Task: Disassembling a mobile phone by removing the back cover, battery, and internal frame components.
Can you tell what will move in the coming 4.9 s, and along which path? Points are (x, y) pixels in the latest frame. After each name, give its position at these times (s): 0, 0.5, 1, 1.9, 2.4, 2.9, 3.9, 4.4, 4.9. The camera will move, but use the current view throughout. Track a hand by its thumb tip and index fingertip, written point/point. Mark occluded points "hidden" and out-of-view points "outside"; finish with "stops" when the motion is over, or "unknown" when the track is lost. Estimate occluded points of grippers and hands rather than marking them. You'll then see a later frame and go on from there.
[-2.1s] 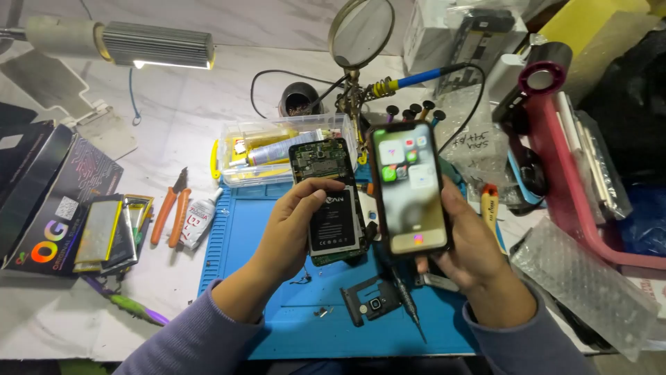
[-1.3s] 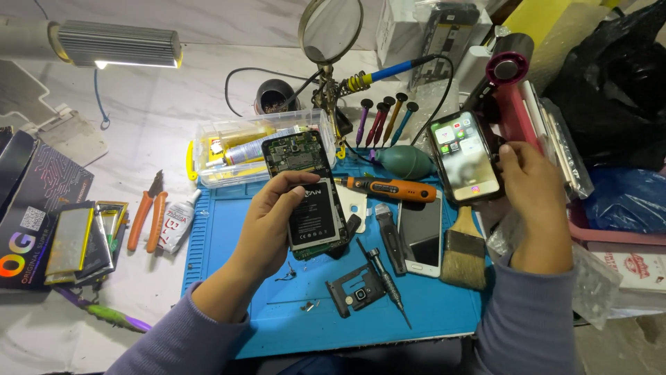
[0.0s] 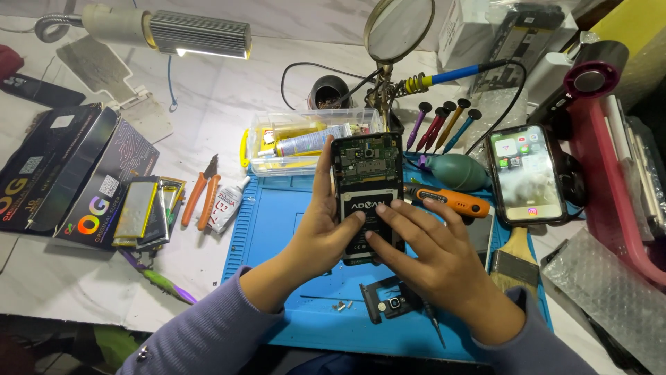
opened phone with exposed circuit board: (368, 198) (384, 211) (387, 212) (385, 204) (376, 197) (370, 195) (363, 189) (362, 192) (372, 195)
black ADVAN battery: (369, 222) (379, 231) (380, 232) (383, 223) (378, 216) (376, 212) (398, 217) (411, 218) (399, 222)
left hand: (364, 210)/(330, 138) (375, 220)/(354, 150) (379, 222)/(365, 151) (375, 217)/(353, 149) (365, 207)/(333, 142) (358, 203)/(328, 146) (362, 212)/(319, 149) (357, 219)/(322, 145) (367, 229)/(341, 157)
right hand: (380, 242)/(369, 236) (378, 261)/(373, 234) (382, 252)/(380, 234) (391, 248)/(414, 215) (390, 248)/(413, 212) (390, 249)/(408, 214) (415, 241)/(443, 233) (431, 217)/(446, 215) (412, 226)/(417, 209)

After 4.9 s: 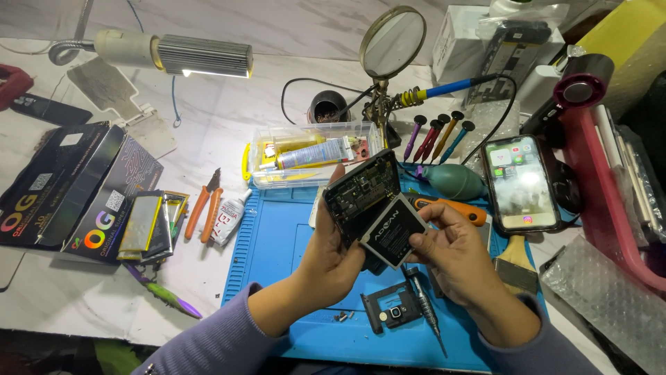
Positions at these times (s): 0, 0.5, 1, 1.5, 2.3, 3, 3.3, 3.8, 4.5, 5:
opened phone with exposed circuit board: (367, 206) (368, 205) (368, 207) (387, 213) (401, 242) (394, 234) (390, 234) (382, 219) (384, 216) (377, 216)
black ADVAN battery: (395, 231) (392, 232) (393, 233) (395, 233) (407, 248) (404, 252) (400, 252) (386, 234) (387, 231) (381, 231)
left hand: (364, 239)/(337, 170) (371, 239)/(335, 174) (370, 243)/(340, 181) (388, 256)/(359, 204) (394, 272)/(401, 229) (384, 249)/(374, 201) (396, 253)/(377, 208) (371, 226)/(366, 188) (373, 232)/(365, 181) (375, 232)/(366, 183)
right hand: (409, 235)/(412, 219) (410, 240)/(418, 224) (408, 241)/(417, 224) (404, 235)/(416, 225) (407, 241)/(417, 213) (413, 249)/(402, 233) (416, 245)/(404, 238) (401, 271)/(403, 221) (400, 263)/(402, 224) (402, 267)/(391, 233)

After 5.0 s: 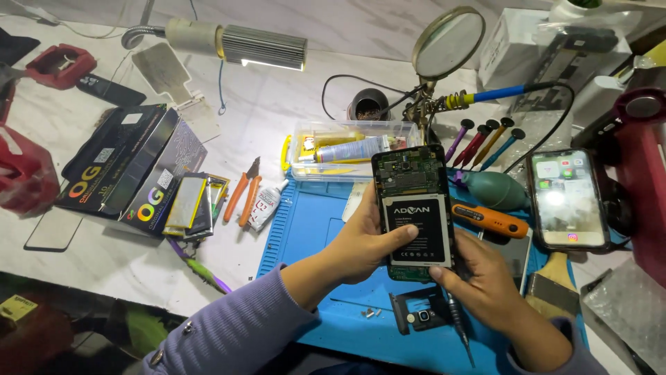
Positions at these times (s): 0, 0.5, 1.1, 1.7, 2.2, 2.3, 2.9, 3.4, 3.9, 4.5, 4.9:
opened phone with exposed circuit board: (414, 214) (413, 209) (413, 210) (409, 214) (410, 213) (411, 210) (407, 206) (406, 215) (413, 218) (402, 205) (374, 180)
black ADVAN battery: (416, 229) (417, 227) (416, 229) (408, 231) (412, 230) (412, 229) (409, 224) (407, 230) (415, 235) (405, 222) (380, 194)
left hand: (413, 228)/(405, 180) (417, 230)/(404, 181) (409, 227)/(404, 171) (409, 233)/(405, 176) (413, 231)/(404, 177) (414, 230)/(405, 174) (415, 223)/(401, 178) (414, 225)/(401, 179) (422, 233)/(408, 181) (401, 214)/(389, 170) (384, 186)/(367, 158)
right hand: (435, 267)/(426, 233) (436, 264)/(422, 231) (431, 262)/(426, 257) (420, 268)/(415, 234) (427, 262)/(419, 237) (427, 262)/(419, 237) (425, 264)/(449, 217) (418, 270)/(433, 233) (422, 272)/(453, 225) (474, 234)/(470, 226) (459, 234)/(462, 229)

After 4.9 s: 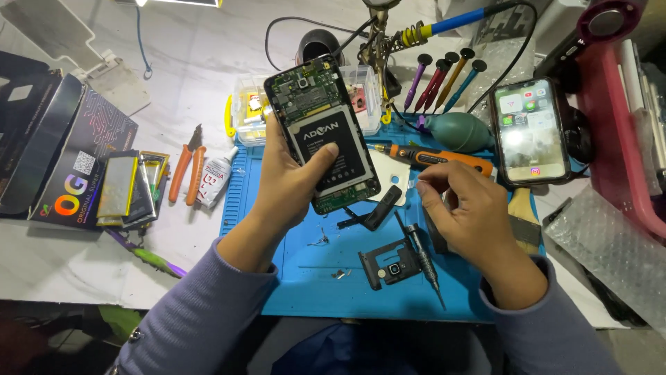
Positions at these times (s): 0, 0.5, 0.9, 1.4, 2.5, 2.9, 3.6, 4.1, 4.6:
opened phone with exposed circuit board: (322, 135) (332, 141) (337, 145) (334, 144) (314, 130) (317, 132) (337, 147) stops
black ADVAN battery: (330, 150) (340, 157) (344, 162) (342, 160) (325, 145) (327, 147) (347, 163) stops
small black plastic frame piece: (380, 211) (380, 211) (380, 211) (381, 221) (379, 229) (381, 230) (364, 226) stops
left hand: (332, 141)/(310, 109) (340, 151)/(316, 107) (342, 155)/(320, 111) (339, 153)/(315, 107) (328, 136)/(297, 102) (330, 138)/(301, 106) (344, 154)/(315, 110) (345, 154)/(317, 113) (347, 155)/(321, 115)
right hand: (419, 184)/(422, 178) (414, 223)/(414, 206) (386, 213)/(382, 210) (391, 212)/(384, 214) (394, 246)/(389, 215) (392, 246)/(387, 223) (384, 220)/(374, 221) stops

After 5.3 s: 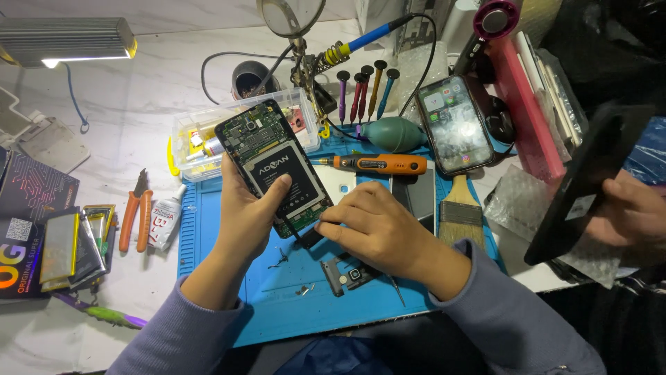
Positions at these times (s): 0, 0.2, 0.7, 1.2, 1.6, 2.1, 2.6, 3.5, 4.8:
opened phone with exposed circuit board: (274, 169) (274, 169) (274, 169) (272, 168) (272, 169) (272, 170) (261, 165) (258, 162) (251, 159)
black ADVAN battery: (285, 181) (285, 181) (285, 181) (282, 180) (284, 181) (284, 183) (274, 177) (269, 175) (263, 171)
small black plastic frame piece: (311, 237) (311, 238) (310, 238) (307, 237) (304, 239) (305, 238) (316, 217) stops
dark gray smartphone with white sticker: (586, 184) (586, 184) (586, 184) (586, 184) (586, 184) (586, 184) (586, 184) (557, 246) (382, 233)
left hand: (285, 174)/(255, 145) (285, 174)/(254, 144) (285, 174)/(254, 142) (285, 174)/(253, 142) (283, 175)/(252, 143) (283, 175)/(254, 146) (274, 170)/(242, 139) (268, 166)/(236, 134) (264, 161)/(230, 136)
right hand: (328, 227)/(318, 231) (328, 227)/(318, 231) (328, 227)/(320, 231) (329, 225)/(323, 231) (329, 227)/(321, 233) (330, 227)/(322, 232) (410, 186)/(447, 132) (623, 243)/(579, 108) (428, 173)/(390, 119)

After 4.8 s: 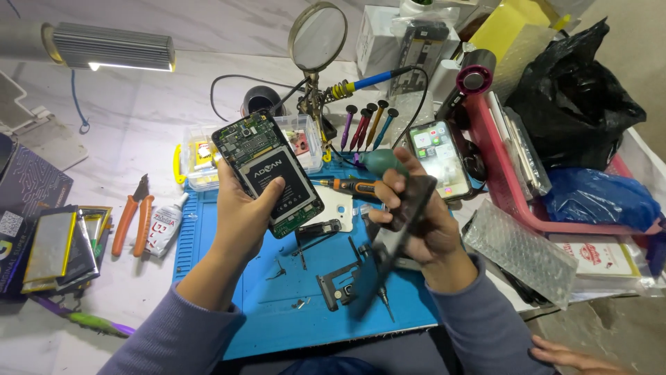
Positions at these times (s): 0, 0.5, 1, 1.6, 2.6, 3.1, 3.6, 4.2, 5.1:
opened phone with exposed circuit board: (267, 173) (221, 153) (202, 148) (200, 145) (266, 176) (262, 176) (265, 178) (269, 183) (279, 186)
black ADVAN battery: (278, 185) (232, 164) (216, 164) (214, 161) (275, 187) (272, 187) (274, 189) (281, 192) (288, 198)
small black plastic frame piece: (316, 231) (316, 231) (316, 231) (316, 231) (325, 238) (306, 235) (299, 239) (300, 240) (305, 235)
dark gray smartphone with white sticker: (393, 245) (348, 208) (230, 257) (140, 273) (173, 259) stops
left hand: (281, 176)/(250, 151) (228, 153)/(197, 134) (213, 162)/(178, 137) (210, 157)/(177, 130) (273, 177)/(245, 151) (266, 179)/(237, 152) (271, 180)/(241, 150) (281, 184)/(248, 152) (291, 190)/(266, 162)
right hand: (432, 197)/(398, 149) (399, 179)/(395, 175) (261, 193)/(250, 170) (287, 215)/(285, 212) (315, 225)/(312, 232) (307, 218)/(305, 227) (298, 225)/(294, 225) (299, 228)/(297, 232) (298, 237)/(305, 228)

